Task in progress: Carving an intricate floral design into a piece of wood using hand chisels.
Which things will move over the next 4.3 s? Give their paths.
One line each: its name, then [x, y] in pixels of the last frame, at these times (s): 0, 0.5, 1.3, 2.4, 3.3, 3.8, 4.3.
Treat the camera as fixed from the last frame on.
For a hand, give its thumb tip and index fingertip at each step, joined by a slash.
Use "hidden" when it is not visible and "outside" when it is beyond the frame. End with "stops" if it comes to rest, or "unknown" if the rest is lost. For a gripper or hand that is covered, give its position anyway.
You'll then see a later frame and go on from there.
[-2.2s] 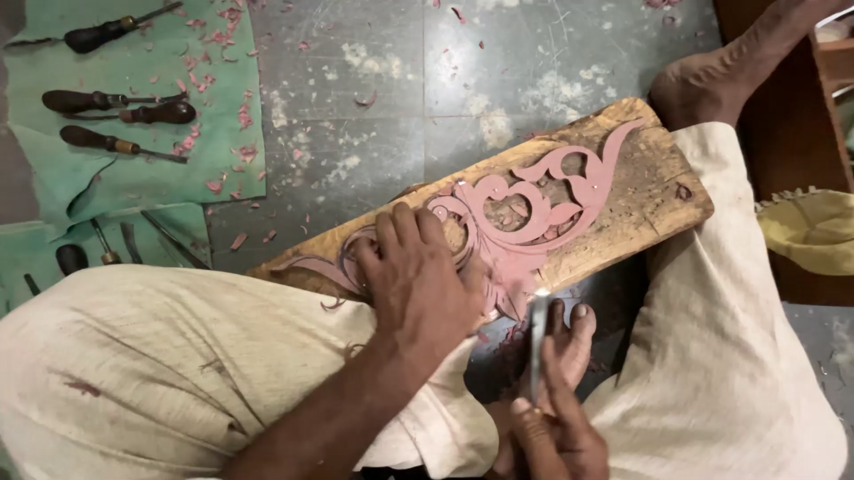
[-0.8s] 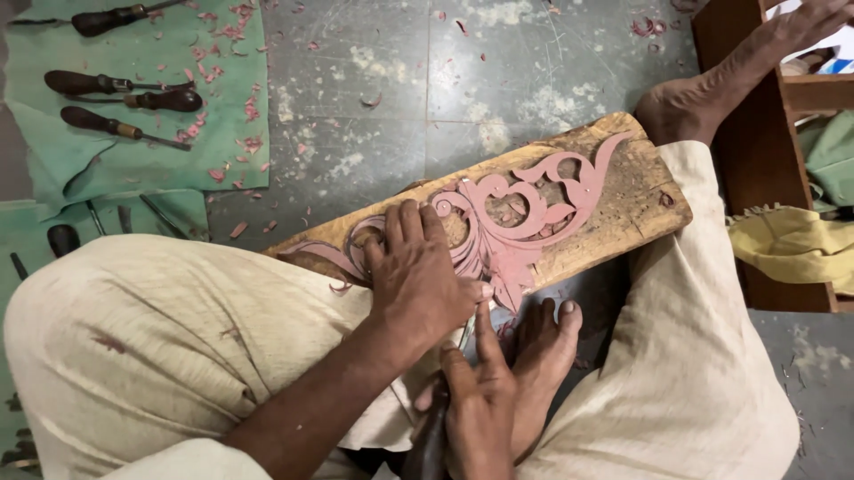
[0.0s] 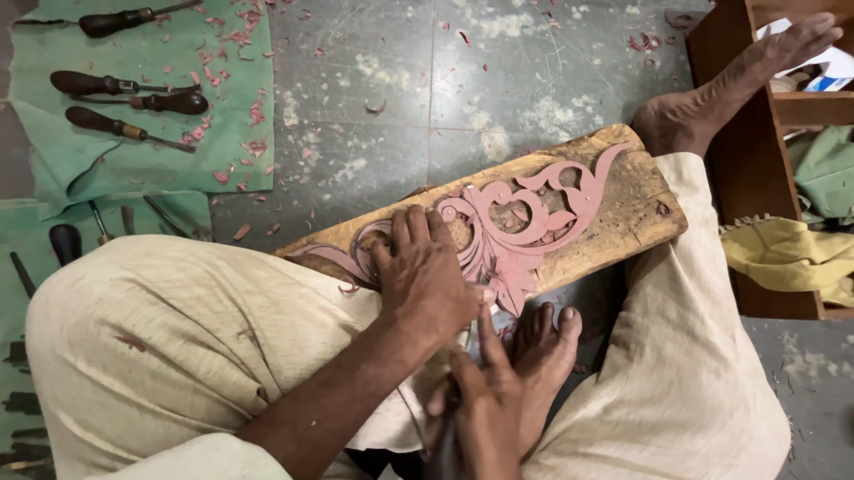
flat chisel with dark wooden handle: [456, 384] [455, 382] [465, 378] [469, 378] [403, 320] [522, 367] [478, 372]
left hand: [487, 294]/[425, 209] [478, 290]/[427, 208] [488, 291]/[428, 202] [479, 304]/[432, 215] [432, 226]/[413, 180] [495, 286]/[469, 160] [491, 312]/[432, 172]
right hand: [455, 359]/[478, 318] [458, 352]/[480, 308] [462, 344]/[491, 302] [466, 370]/[481, 324] [429, 281]/[416, 278] [524, 360]/[553, 310] [479, 364]/[489, 322]

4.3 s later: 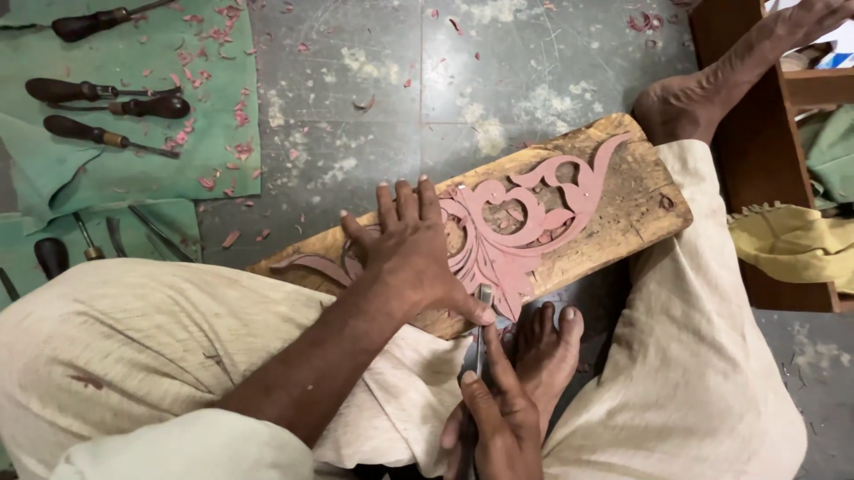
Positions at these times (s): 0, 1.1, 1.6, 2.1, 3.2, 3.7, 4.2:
flat chisel with dark wooden handle: [471, 389] [674, 337] [686, 207] [698, 236] hidden hidden hidden
wooden board with pink floral carving: [480, 229] [480, 229] [480, 229] [480, 229] [469, 268] [475, 271] [457, 271]
left hand: [482, 328]/[416, 180] [348, 258]/[306, 172] [254, 242]/[237, 204] [276, 229]/[266, 204] [454, 331]/[444, 273] [444, 398]/[438, 326] [411, 417]/[429, 323]
right hand: [472, 381]/[482, 335] [661, 321]/[666, 294] [684, 190]/[684, 193] [698, 220]/[700, 224] unknown

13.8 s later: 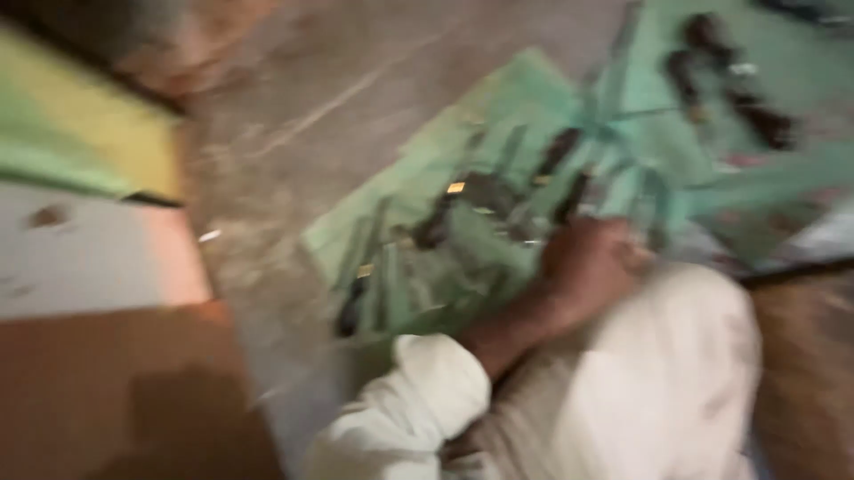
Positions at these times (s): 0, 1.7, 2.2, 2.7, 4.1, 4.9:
thin all-metal chisel: hidden [746, 440] outside outside hidden hidden
left hand: [647, 257]/[619, 255] outside/[773, 464] outside outside outside outside

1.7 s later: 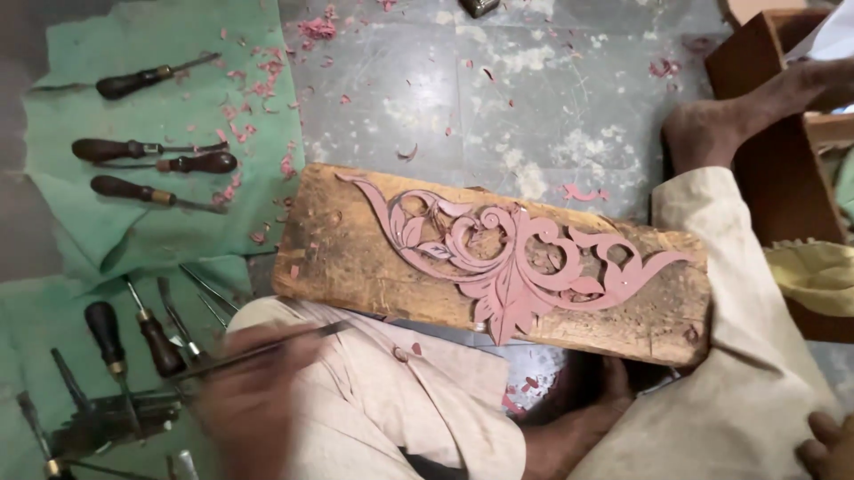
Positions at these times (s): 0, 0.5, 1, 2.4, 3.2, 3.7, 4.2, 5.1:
thin all-metal chisel: [260, 349] [448, 300] [445, 300] hidden hidden hidden hidden [476, 294]
two-tone wooden block mallet: hidden hidden [638, 295] [574, 297] [557, 275] [589, 273] [572, 265] [750, 257]
left hand: [303, 347]/[298, 331] [467, 302]/[465, 291] [464, 306]/[459, 299] [491, 307]/[482, 290] [492, 306]/[488, 303] [465, 309]/[466, 314] [481, 291]/[480, 293] [493, 302]/[489, 293]

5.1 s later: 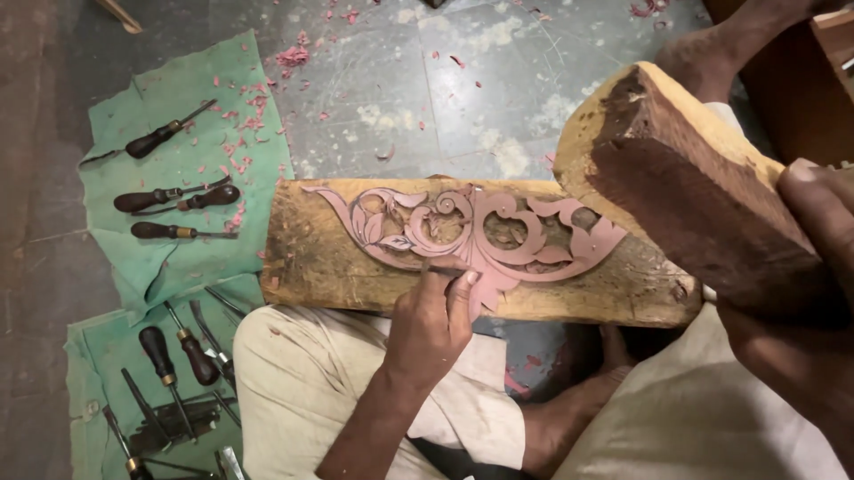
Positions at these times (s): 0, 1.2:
two-tone wooden block mallet: [707, 193] [583, 271]
left hand: [469, 278]/[462, 269] [489, 285]/[492, 257]
right hand: [718, 294]/[797, 168] [642, 283]/[680, 221]

